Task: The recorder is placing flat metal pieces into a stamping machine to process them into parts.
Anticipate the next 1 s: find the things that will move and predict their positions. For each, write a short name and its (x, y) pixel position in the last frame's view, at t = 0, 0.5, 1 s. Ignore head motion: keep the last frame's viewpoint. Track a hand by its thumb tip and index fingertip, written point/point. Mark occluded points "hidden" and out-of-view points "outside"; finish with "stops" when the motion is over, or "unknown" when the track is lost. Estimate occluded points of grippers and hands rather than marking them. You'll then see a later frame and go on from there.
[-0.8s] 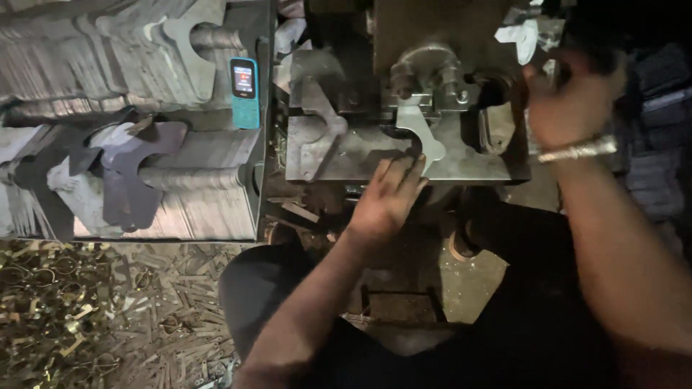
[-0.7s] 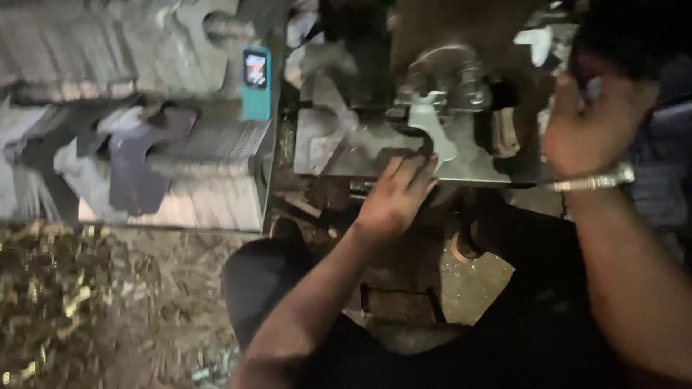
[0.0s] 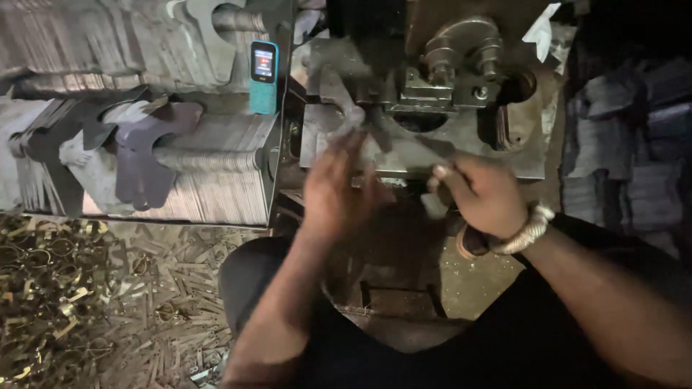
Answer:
flat curved metal plate with a notch: (424, 164) (440, 150) (451, 157)
left hand: (374, 169)/(365, 136) (347, 151)/(340, 127) (349, 155)/(339, 125)
right hand: (443, 171)/(438, 176) (448, 128)/(441, 138) (467, 145)/(461, 150)

